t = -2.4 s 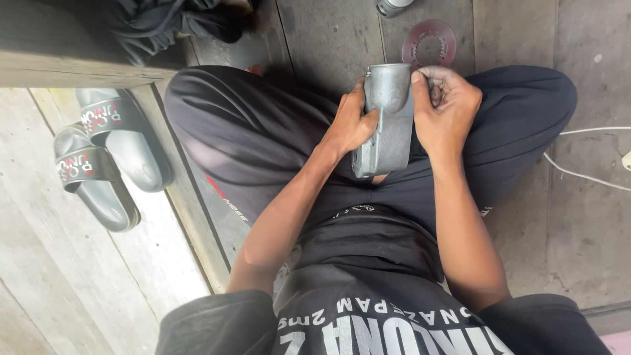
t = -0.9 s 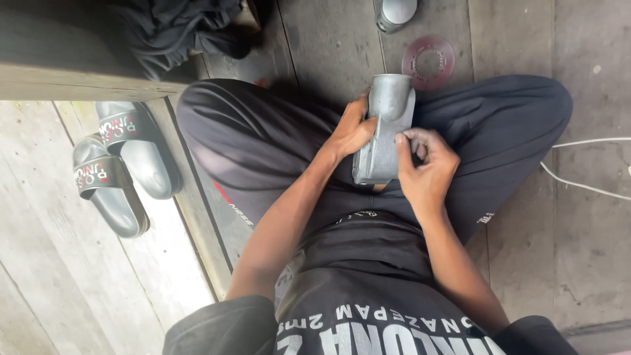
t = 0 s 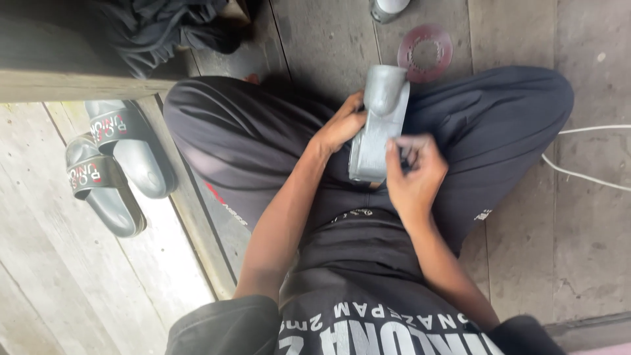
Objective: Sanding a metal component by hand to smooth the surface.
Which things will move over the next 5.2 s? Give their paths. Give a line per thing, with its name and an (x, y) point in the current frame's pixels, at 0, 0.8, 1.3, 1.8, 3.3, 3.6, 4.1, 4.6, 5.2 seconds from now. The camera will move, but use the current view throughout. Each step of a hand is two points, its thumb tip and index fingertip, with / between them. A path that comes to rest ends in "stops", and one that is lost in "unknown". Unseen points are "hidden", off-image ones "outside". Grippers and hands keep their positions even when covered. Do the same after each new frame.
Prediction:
right hand: (388, 141)/(393, 143) (389, 144)/(397, 139) (399, 126)/(393, 130) (398, 144)/(395, 149) (398, 139)/(395, 142) (397, 152)/(396, 155) (398, 120)/(392, 124) (399, 139)/(395, 165) (401, 126)/(397, 129)

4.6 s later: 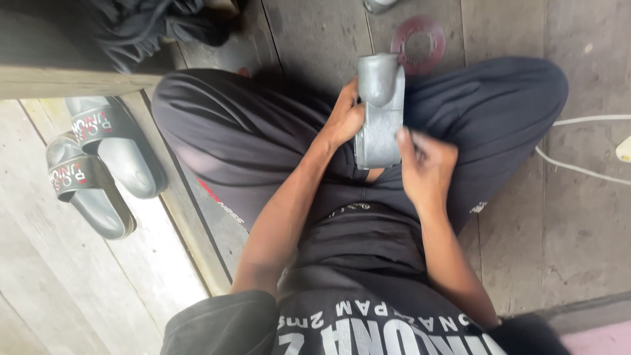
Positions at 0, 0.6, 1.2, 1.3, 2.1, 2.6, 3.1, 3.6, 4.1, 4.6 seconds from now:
left hand: (374, 101)/(385, 91) (370, 100)/(377, 76) (372, 99)/(383, 82) (372, 100)/(382, 85) (374, 97)/(378, 79) (376, 91)/(378, 71) (373, 97)/(382, 85) stops
right hand: (399, 132)/(396, 158) (401, 118)/(397, 122) (401, 138)/(398, 148) (398, 123)/(393, 134) (397, 125)/(392, 130) (393, 124)/(389, 131) (396, 134)/(392, 143) (402, 135)/(398, 146) (405, 104)/(397, 110) (400, 116)/(395, 125)

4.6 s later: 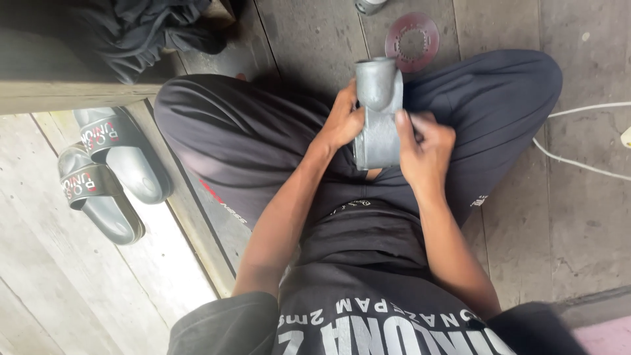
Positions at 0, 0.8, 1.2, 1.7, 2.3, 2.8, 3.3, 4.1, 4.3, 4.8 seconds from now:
left hand: (372, 102)/(382, 86) (368, 103)/(376, 83) (370, 101)/(380, 84) (370, 103)/(383, 93) (371, 104)/(377, 81) (371, 107)/(374, 78) (369, 111)/(370, 74) (365, 111)/(365, 75) (367, 111)/(372, 75) (371, 104)/(378, 83)
right hand: (397, 120)/(392, 129) (391, 117)/(389, 121) (394, 121)/(389, 137) (400, 149)/(400, 178) (400, 133)/(400, 127) (401, 134)/(403, 129) (401, 144)/(399, 147) (397, 136)/(394, 140) (401, 119)/(403, 117) (397, 119)/(403, 111)

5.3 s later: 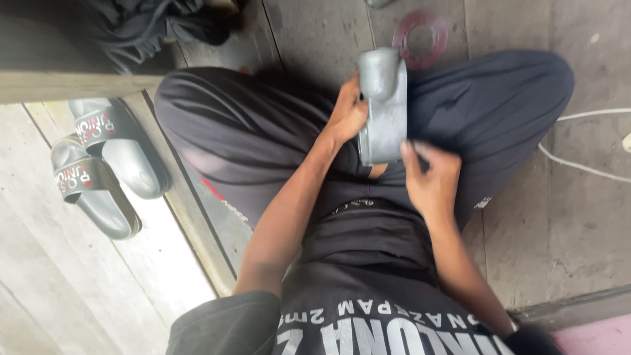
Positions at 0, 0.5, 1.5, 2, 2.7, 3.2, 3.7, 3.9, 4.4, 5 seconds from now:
left hand: (372, 101)/(385, 81) (374, 99)/(384, 75) (373, 109)/(385, 75) (372, 111)/(376, 68) (369, 108)/(374, 66) (370, 111)/(373, 69) (364, 110)/(376, 70) (372, 101)/(374, 65) stops
right hand: (404, 141)/(402, 143) (404, 142)/(404, 150) (414, 82)/(419, 128) (415, 108)/(423, 151) (411, 101)/(420, 135) (412, 114)/(416, 149) (402, 132)/(401, 143) (404, 99)/(403, 103) (402, 135)/(403, 163) (410, 118)/(405, 133)

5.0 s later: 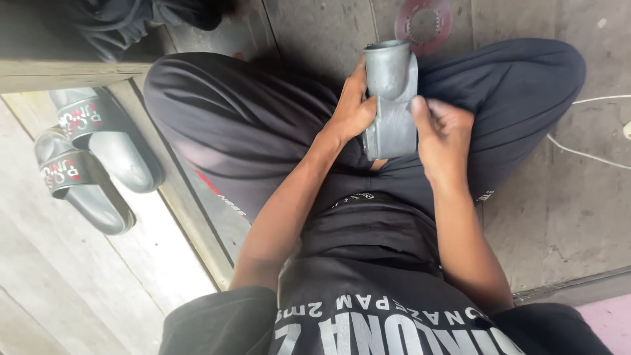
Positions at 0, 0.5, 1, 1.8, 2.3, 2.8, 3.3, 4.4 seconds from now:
grey metal housing with pipe neck: (390, 100) (389, 99) (384, 102) (393, 105) (399, 108) (397, 105) (387, 113) (376, 99)
left hand: (374, 97)/(379, 54) (377, 94)/(380, 55) (375, 95)/(381, 66) (373, 106)/(378, 57) (379, 113)/(388, 66) (377, 109)/(387, 69) (376, 104)/(370, 59) (365, 90)/(374, 68)
right hand: (414, 110)/(409, 125) (411, 119)/(414, 114) (403, 141)/(405, 135) (404, 138)/(405, 130) (402, 121)/(411, 103) (393, 113)/(439, 67) (390, 138)/(424, 94) (386, 131)/(414, 95)

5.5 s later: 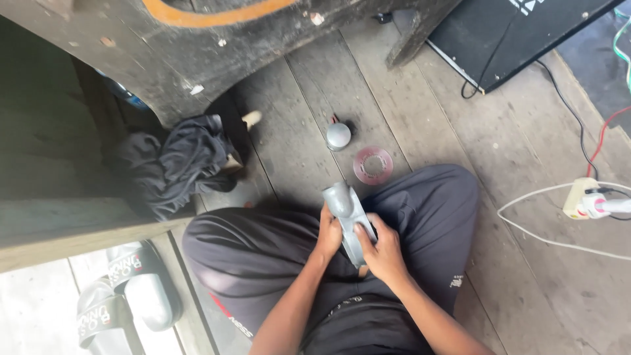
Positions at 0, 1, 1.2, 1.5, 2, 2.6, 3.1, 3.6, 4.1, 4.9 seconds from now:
left hand: (343, 219)/(348, 204) (344, 216)/(348, 204) (343, 219)/(347, 204) (342, 218)/(346, 204) (342, 217)/(344, 202) (346, 218)/(348, 196) (349, 212)/(345, 189) stops
right hand: (359, 235)/(361, 229) (364, 251)/(368, 234) (360, 238)/(365, 220) (360, 241)/(363, 225) (359, 235)/(359, 228) (370, 238)/(370, 229) (367, 218)/(370, 206) (371, 230)/(375, 219) (365, 243)/(374, 222) (361, 247)/(372, 224)

